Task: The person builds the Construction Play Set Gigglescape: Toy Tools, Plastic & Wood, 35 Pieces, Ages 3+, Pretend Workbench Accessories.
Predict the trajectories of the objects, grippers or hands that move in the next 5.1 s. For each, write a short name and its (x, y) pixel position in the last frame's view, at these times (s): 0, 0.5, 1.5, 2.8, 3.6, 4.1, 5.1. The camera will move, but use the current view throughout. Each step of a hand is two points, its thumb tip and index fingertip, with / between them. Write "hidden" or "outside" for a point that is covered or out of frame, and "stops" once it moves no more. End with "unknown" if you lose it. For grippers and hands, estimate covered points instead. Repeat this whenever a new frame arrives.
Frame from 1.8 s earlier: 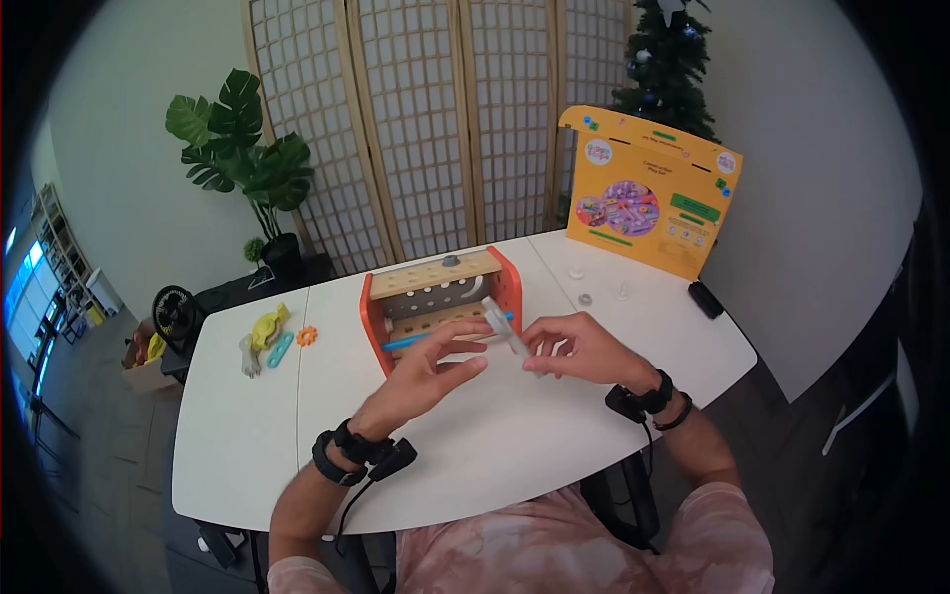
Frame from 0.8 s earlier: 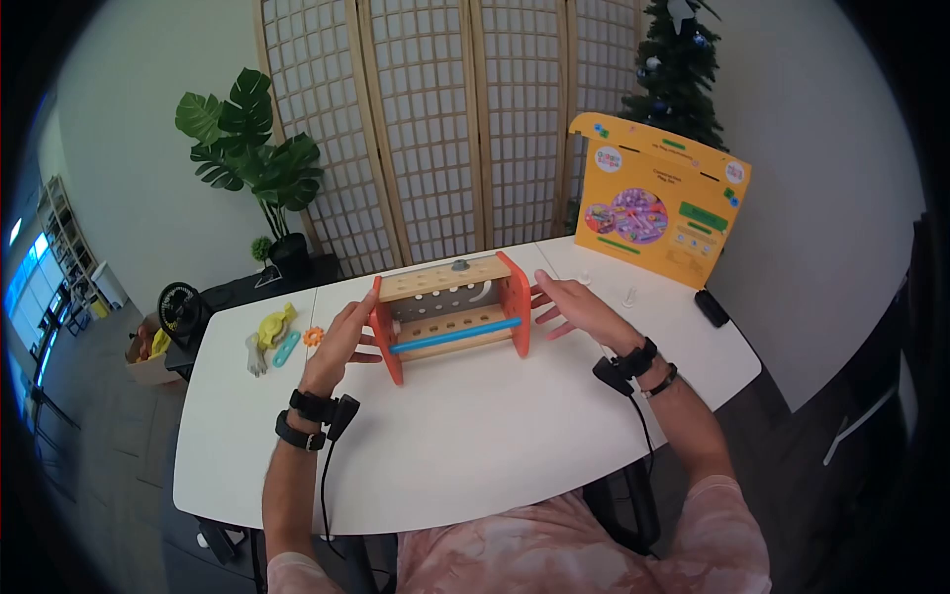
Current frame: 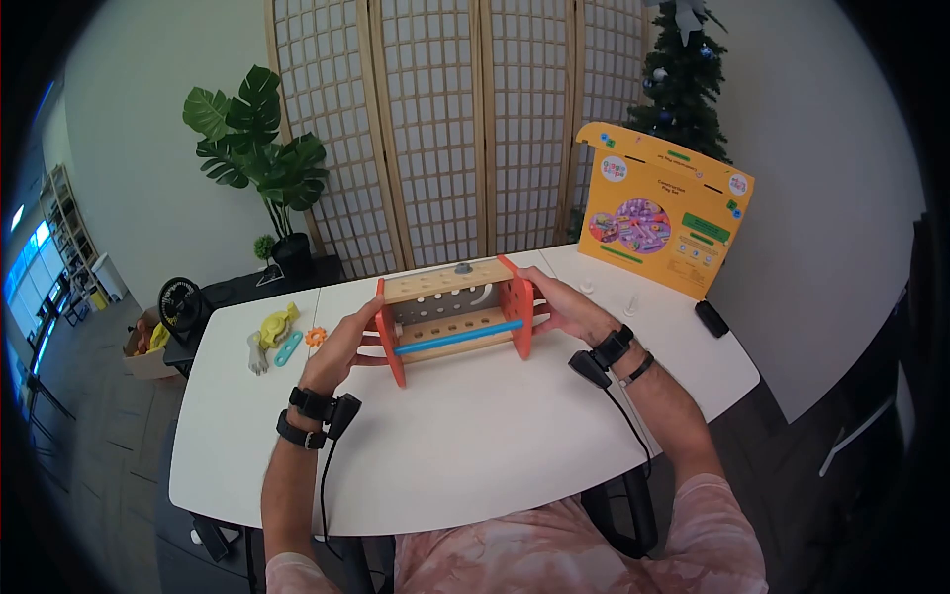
wooden toy workbench with orange sides: (454, 316) (454, 315) (444, 299) stops
white toy bolt: (632, 304) (632, 304) (632, 304) (632, 304) (632, 304) (632, 304) (594, 302)
left hand: (377, 294)/(394, 312) (376, 292)/(395, 309) (390, 347)/(381, 317) (391, 356)/(381, 325) (300, 338)/(297, 325) (279, 343)/(278, 335) (315, 336)/(304, 328)
right hand: (521, 264)/(508, 284) (521, 267)/(507, 283) (508, 316)/(509, 286) (508, 326)/(512, 295) (594, 303)/(590, 298) (639, 303)/(647, 286) (597, 306)/(589, 300)

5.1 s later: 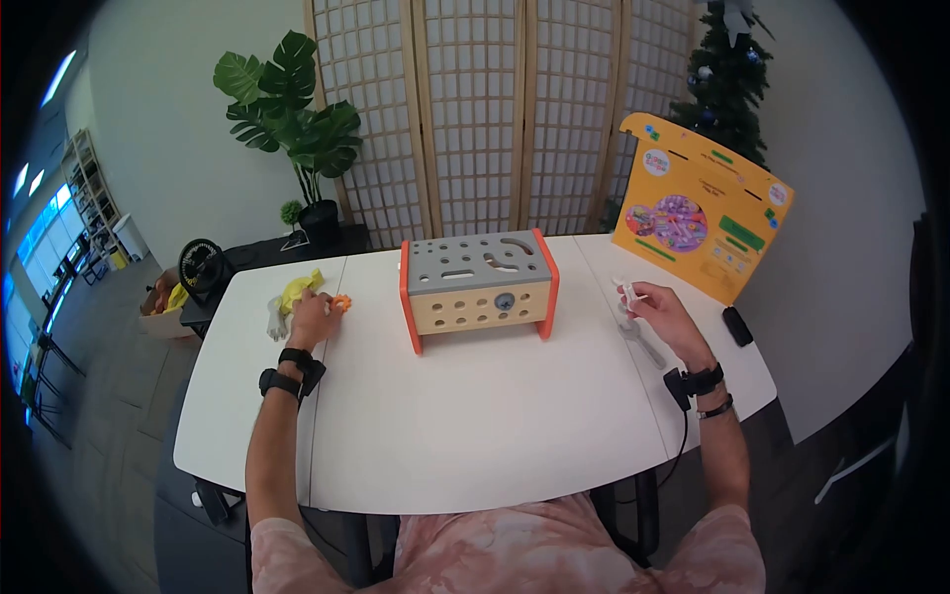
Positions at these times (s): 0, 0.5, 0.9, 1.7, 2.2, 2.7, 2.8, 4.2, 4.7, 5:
orange gear: (341, 303) (345, 288) (420, 298) (458, 308) stops
white toy bolt: (629, 296) (572, 326) (515, 337) (466, 324) (459, 316) stops
left hand: (339, 305)/(327, 296) (335, 289)/(335, 279) (404, 299)/(405, 286) (442, 306)/(440, 290) (441, 295)/(436, 266) (440, 298)/(437, 265) (441, 298)/(438, 265) (436, 317)/(441, 264) stops
right hand: (630, 300)/(622, 293) (583, 335)/(577, 323) (531, 348)/(516, 328) (466, 325)/(464, 318) (462, 322)/(463, 271) (460, 318)/(458, 275) stops

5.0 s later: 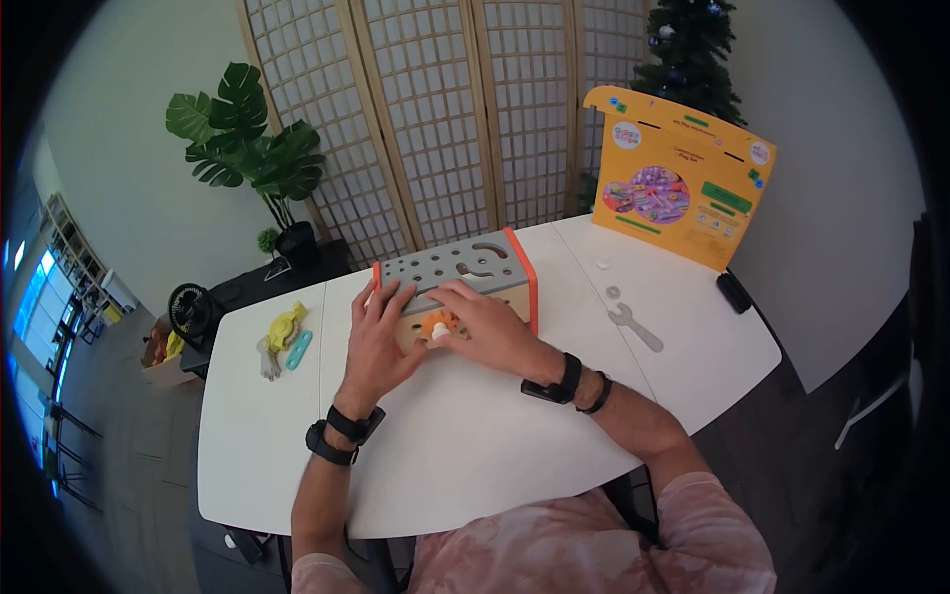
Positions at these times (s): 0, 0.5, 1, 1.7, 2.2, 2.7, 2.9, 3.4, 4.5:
white toy bolt: (603, 261) (603, 261) (600, 253) (595, 240) (504, 250) (506, 258) stops
right hand: (440, 335)/(432, 292) (449, 336)/(434, 287) (576, 249)/(567, 237) (593, 247)/(592, 232) (503, 254)/(495, 237) (506, 262)/(495, 247) (504, 265)/(501, 256) (506, 256)/(515, 255) (505, 256)/(509, 251)

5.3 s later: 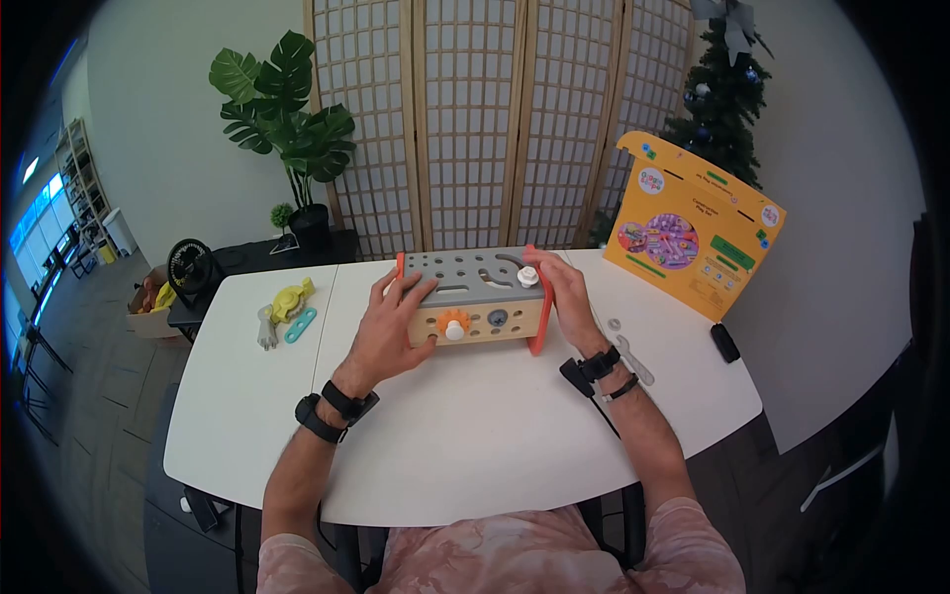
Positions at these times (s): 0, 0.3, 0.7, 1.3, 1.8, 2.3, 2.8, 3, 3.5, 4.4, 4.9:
left hand: (429, 337)/(433, 279) (429, 337)/(433, 280) (428, 337)/(433, 279) (428, 337)/(433, 279) (428, 336)/(433, 279) (428, 335)/(433, 280) (429, 336)/(433, 279) (429, 336)/(433, 280) (428, 337)/(433, 279) (428, 339)/(434, 279) (303, 296)/(288, 281)
right hand: (546, 258)/(526, 258) (538, 268)/(533, 273) (531, 277)/(537, 273) (528, 279)/(534, 264) (528, 284)/(526, 264) (527, 283)/(526, 265) (526, 285)/(525, 265) (526, 285)/(525, 266) (527, 285)/(524, 265) (520, 295)/(526, 257) (520, 304)/(525, 260)

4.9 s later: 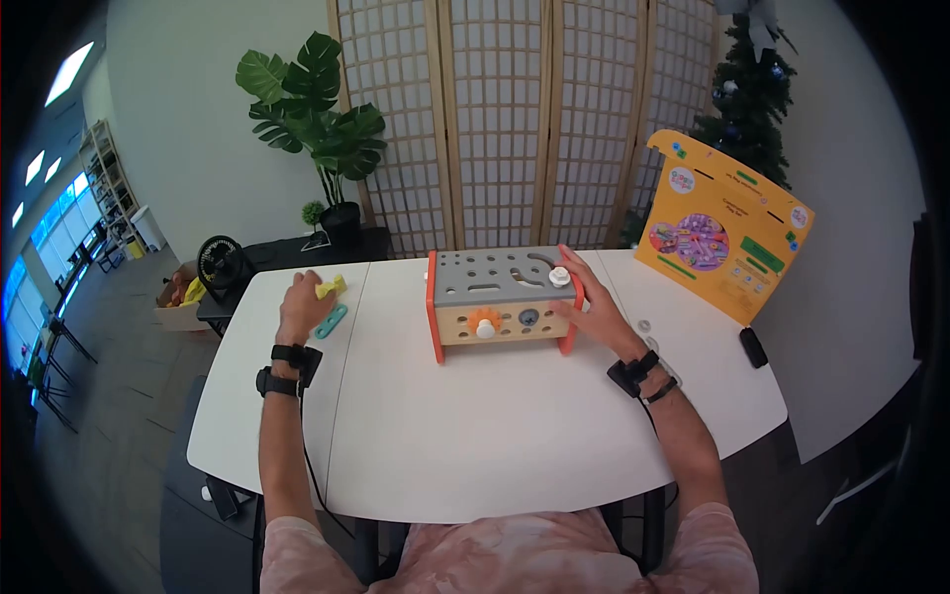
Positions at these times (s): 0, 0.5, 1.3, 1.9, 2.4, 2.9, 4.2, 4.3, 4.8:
yellow and gray toy saw: (322, 290) (307, 281) (440, 227) (443, 236) (458, 246) stops
teal strip with holes: (331, 321) (331, 321) (331, 321) (331, 321) (331, 321) (331, 321) (341, 324) (347, 317) (471, 302)
left hand: (334, 292)/(319, 277) (302, 305)/(290, 310) (452, 245)/(454, 232) (453, 252)/(454, 239) (455, 270)/(449, 267) (454, 281)/(444, 270) (329, 333)/(328, 324) (336, 330)/(338, 318) (450, 318)/(458, 292)

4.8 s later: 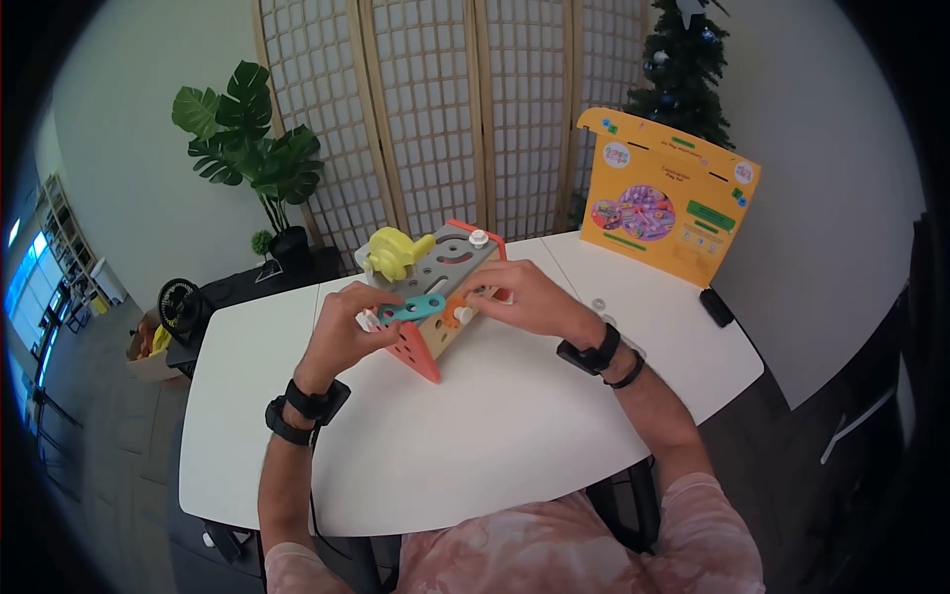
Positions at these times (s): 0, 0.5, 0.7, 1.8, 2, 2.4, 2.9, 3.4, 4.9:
left hand: (395, 327)/(398, 300) (393, 321)/(397, 299) (393, 321)/(398, 301) (395, 324)/(398, 297) (398, 333)/(399, 293) (406, 339)/(397, 287) (406, 339)/(397, 288) (360, 310)/(359, 286) (363, 354)/(348, 353)
right hand: (476, 301)/(464, 289) (445, 309)/(438, 298) (445, 306)/(438, 297) (446, 305)/(439, 290) (457, 300)/(451, 279) (464, 297)/(459, 269) (478, 291)/(468, 263) (613, 296)/(603, 291) (543, 326)/(526, 319)

